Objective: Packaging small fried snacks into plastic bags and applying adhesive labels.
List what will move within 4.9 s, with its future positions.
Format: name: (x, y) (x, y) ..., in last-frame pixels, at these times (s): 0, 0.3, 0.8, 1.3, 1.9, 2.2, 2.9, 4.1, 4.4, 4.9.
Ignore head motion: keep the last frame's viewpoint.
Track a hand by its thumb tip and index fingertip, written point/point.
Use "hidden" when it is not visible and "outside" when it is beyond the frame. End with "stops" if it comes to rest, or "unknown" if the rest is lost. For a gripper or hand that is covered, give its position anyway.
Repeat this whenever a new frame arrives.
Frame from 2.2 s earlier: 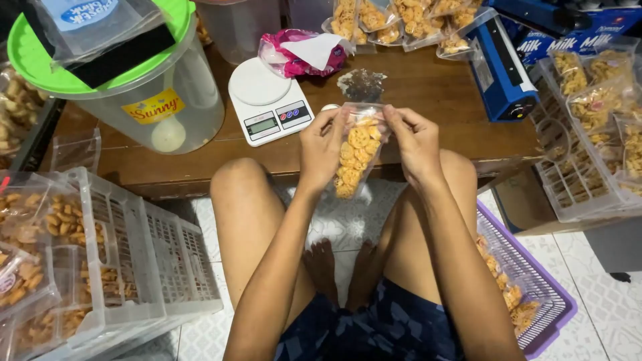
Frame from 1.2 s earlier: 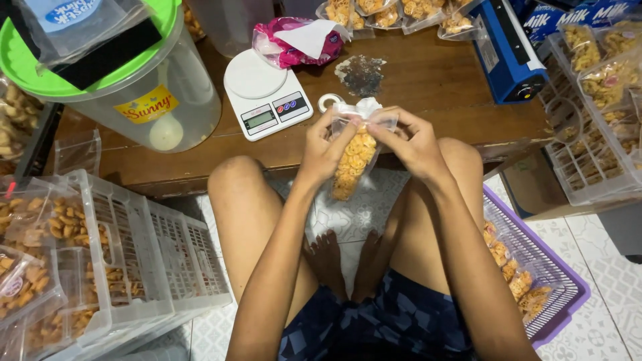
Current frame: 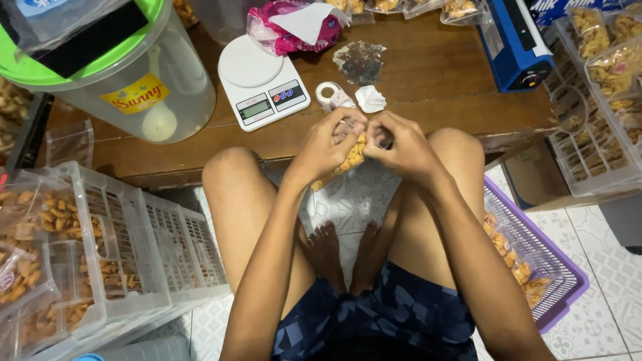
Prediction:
clear bag of fried snacks: (348, 155) (352, 152) (352, 150) (351, 150) (350, 150) (344, 156) (312, 124) (330, 123) (323, 120) (321, 128)
white tissue wipe: (370, 98) (370, 98) (370, 98) (370, 98) (370, 98) (370, 98) (372, 102) (352, 118) (351, 127) (337, 110)
left hand: (357, 135)/(363, 120) (361, 136)/(363, 122) (360, 132)/(362, 120) (358, 130)/(359, 117) (356, 139)/(359, 119) (354, 135)/(357, 118) (273, 95)/(283, 91) (284, 94)/(320, 83) (300, 87)/(315, 80) (297, 103)/(321, 78)
right hand: (363, 151)/(372, 138) (361, 148)/(368, 126) (361, 143)/(376, 117) (364, 146)/(373, 118) (370, 143)/(381, 123) (375, 140)/(380, 123) (369, 109)/(379, 104) (342, 141)/(345, 123) (341, 140)/(344, 115) (329, 134)/(328, 99)

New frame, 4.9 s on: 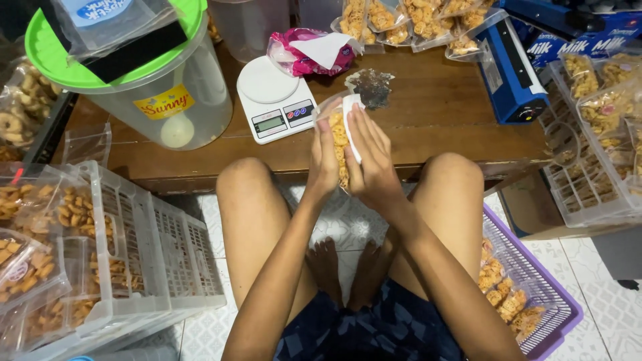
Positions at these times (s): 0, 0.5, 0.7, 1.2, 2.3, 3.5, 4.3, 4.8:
clear bag of fried snacks: (337, 138) (336, 115) (323, 122) (311, 123) (301, 133) (301, 136) (302, 132) (297, 131)
white tissue wipe: (353, 122) (340, 128) (328, 150) (330, 159) (330, 156) (402, 131) stops
left hand: (318, 113)/(340, 93) (313, 113)/(340, 90) (282, 111)/(308, 86) (258, 115)/(287, 82) (250, 116)/(285, 90) (251, 103)/(292, 92) (253, 107)/(294, 99) (248, 109)/(281, 91)
right hand: (344, 145)/(346, 112) (335, 159)/(327, 130) (325, 181)/(316, 156) (325, 187)/(316, 159) (335, 177)/(322, 149) (344, 191)/(350, 198) (358, 170)/(355, 132) (365, 161)/(355, 147)

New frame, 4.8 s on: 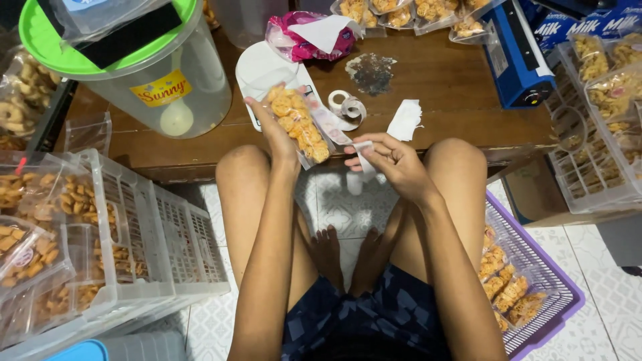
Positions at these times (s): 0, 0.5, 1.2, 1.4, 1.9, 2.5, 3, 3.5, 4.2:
clear bag of fried snacks: (296, 120) (282, 110) (324, 117) (338, 123) (346, 129) (350, 126) (343, 122) (328, 121) (340, 123)
white tissue wipe: (405, 119) (405, 119) (405, 119) (405, 119) (405, 119) (405, 119) (405, 119) (405, 113) (377, 97)
left hand: (245, 98)/(278, 79) (238, 103)/(244, 78) (290, 108)/(303, 85) (304, 110)/(320, 86) (314, 115)/(339, 90) (362, 120)/(338, 89) (353, 114)/(317, 83) (320, 96)/(286, 75) (314, 98)/(322, 72)
right hand: (365, 150)/(355, 136) (366, 147)/(360, 136) (356, 148)/(354, 141) (359, 141)/(355, 142) (362, 134)/(360, 140) (362, 135)/(362, 141) (360, 137)/(358, 153) (373, 131)/(400, 107) (373, 131)/(370, 111)

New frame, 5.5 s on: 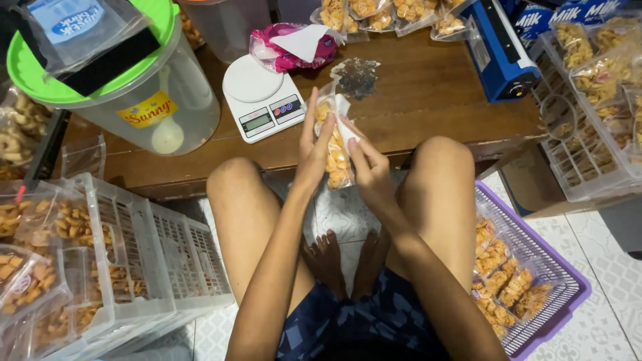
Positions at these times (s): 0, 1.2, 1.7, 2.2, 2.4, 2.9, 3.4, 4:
clear bag of fried snacks: (334, 140) (318, 142) (292, 130) (302, 124) (313, 148) (283, 125) (312, 142) (279, 129)
white tissue wipe: (344, 120) (324, 116) (303, 150) (310, 127) (315, 105) (302, 157) (323, 112) (298, 170)
left hand: (335, 111)/(316, 85) (307, 110)/(325, 100) (273, 102)/(271, 85) (294, 106)/(306, 93) (309, 115)/(321, 102) (245, 102)/(266, 78) (299, 116)/(322, 102) (233, 110)/(270, 91)
right hand: (352, 146)/(344, 134) (315, 150)/(312, 118) (296, 195)/(291, 158) (302, 171)/(296, 138) (312, 143)/(307, 110) (303, 205)/(291, 166) (316, 151)/(313, 116) (300, 206)/(288, 173)

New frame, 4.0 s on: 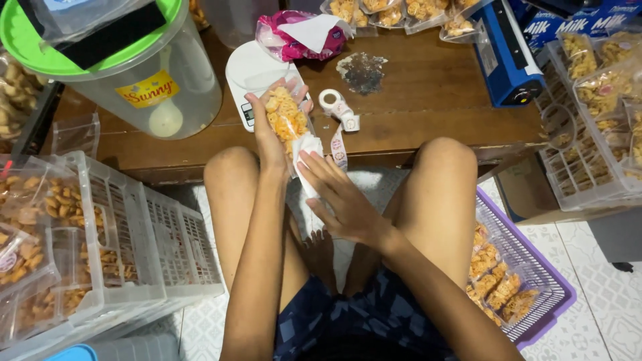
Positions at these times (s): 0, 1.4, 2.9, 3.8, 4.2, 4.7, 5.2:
clear bag of fried snacks: (287, 120) (323, 131) (358, 129) (346, 140) stops
white tissue wipe: (308, 163) (376, 134) (395, 146) (395, 161) stops
left hand: (242, 97)/(280, 80) (302, 105)/(310, 80) (375, 148)/(374, 119) (366, 148)/(347, 133) stops
right hand: (306, 200)/(296, 166) (382, 132)/(384, 130) (389, 140)/(388, 132) (377, 149)/(381, 144) (381, 146)/(385, 142) stops

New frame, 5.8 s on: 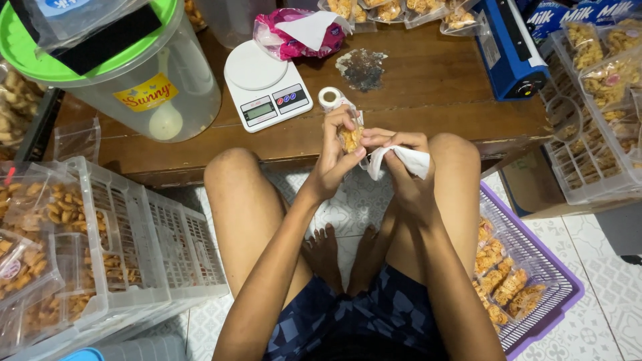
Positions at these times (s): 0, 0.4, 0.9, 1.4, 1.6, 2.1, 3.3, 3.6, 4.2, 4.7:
clear bag of fried snacks: (350, 137) (349, 138) (343, 138) (330, 133) (331, 133) (338, 131) (329, 148) (322, 144) (326, 122) (307, 122)
white tissue wipe: (401, 160) (400, 158) (394, 162) (388, 148) (386, 147) (393, 144) (381, 157) (374, 171) (366, 180) (368, 176)
left hand: (364, 150)/(353, 130) (361, 145)/(350, 129) (369, 145)/(350, 131) (367, 141)/(349, 133) (371, 140)/(349, 133) (376, 149)/(359, 135) (364, 130)/(368, 129) (367, 133)/(367, 132) (384, 144)/(383, 149) (366, 128)/(357, 127)
right hand: (385, 150)/(387, 148) (384, 146)/(386, 144) (371, 155)/(373, 149) (366, 146)/(369, 143) (365, 144)/(367, 142) (375, 136)/(373, 135) (373, 150)/(369, 147) (364, 167)/(357, 161) (366, 171)/(354, 161) (357, 175)/(351, 164)

